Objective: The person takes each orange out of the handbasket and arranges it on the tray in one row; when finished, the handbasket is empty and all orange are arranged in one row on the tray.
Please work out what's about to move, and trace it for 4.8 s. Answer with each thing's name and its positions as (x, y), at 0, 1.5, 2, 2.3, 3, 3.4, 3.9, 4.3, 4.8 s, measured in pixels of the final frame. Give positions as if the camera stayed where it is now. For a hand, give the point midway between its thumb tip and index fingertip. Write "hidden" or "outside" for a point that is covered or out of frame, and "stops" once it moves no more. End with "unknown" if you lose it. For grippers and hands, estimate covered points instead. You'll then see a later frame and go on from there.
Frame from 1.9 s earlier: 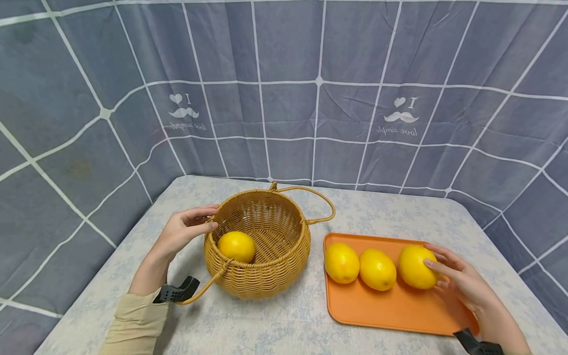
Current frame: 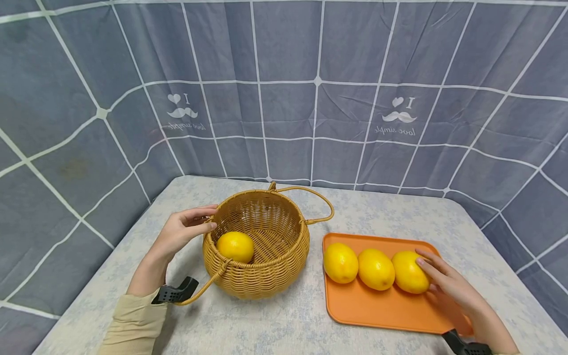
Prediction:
right hand: (415, 256) (387, 199) (329, 171) (290, 164) (246, 159) (232, 180) (224, 212) (224, 228) (224, 236)

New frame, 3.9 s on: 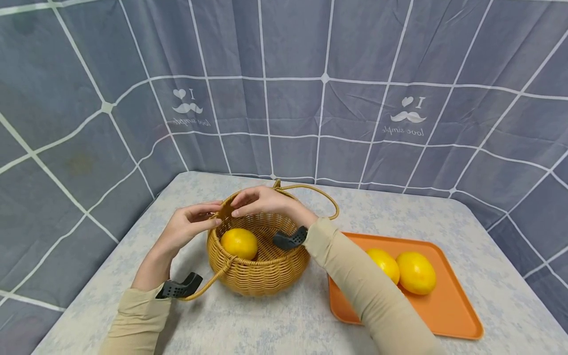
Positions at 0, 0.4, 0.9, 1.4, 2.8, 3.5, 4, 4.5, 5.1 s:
yellow citrus fruit: (239, 245) (239, 245) (239, 245) (239, 244) (244, 234) (282, 203) (334, 197) (387, 198) (448, 216)
right hand: (230, 210) (229, 226) (229, 234) (231, 238) (239, 225) (285, 193) (341, 188) (397, 192) (462, 212)

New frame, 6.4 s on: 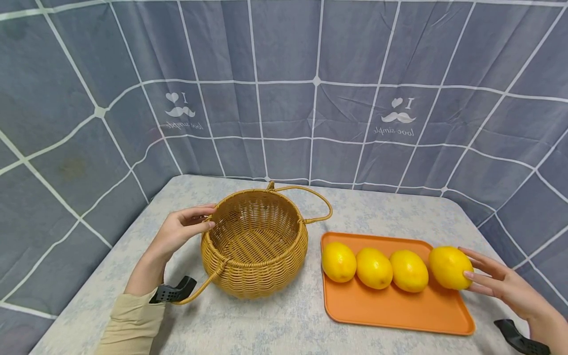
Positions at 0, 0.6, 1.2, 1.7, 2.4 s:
right hand: (460, 260) (452, 265) stops

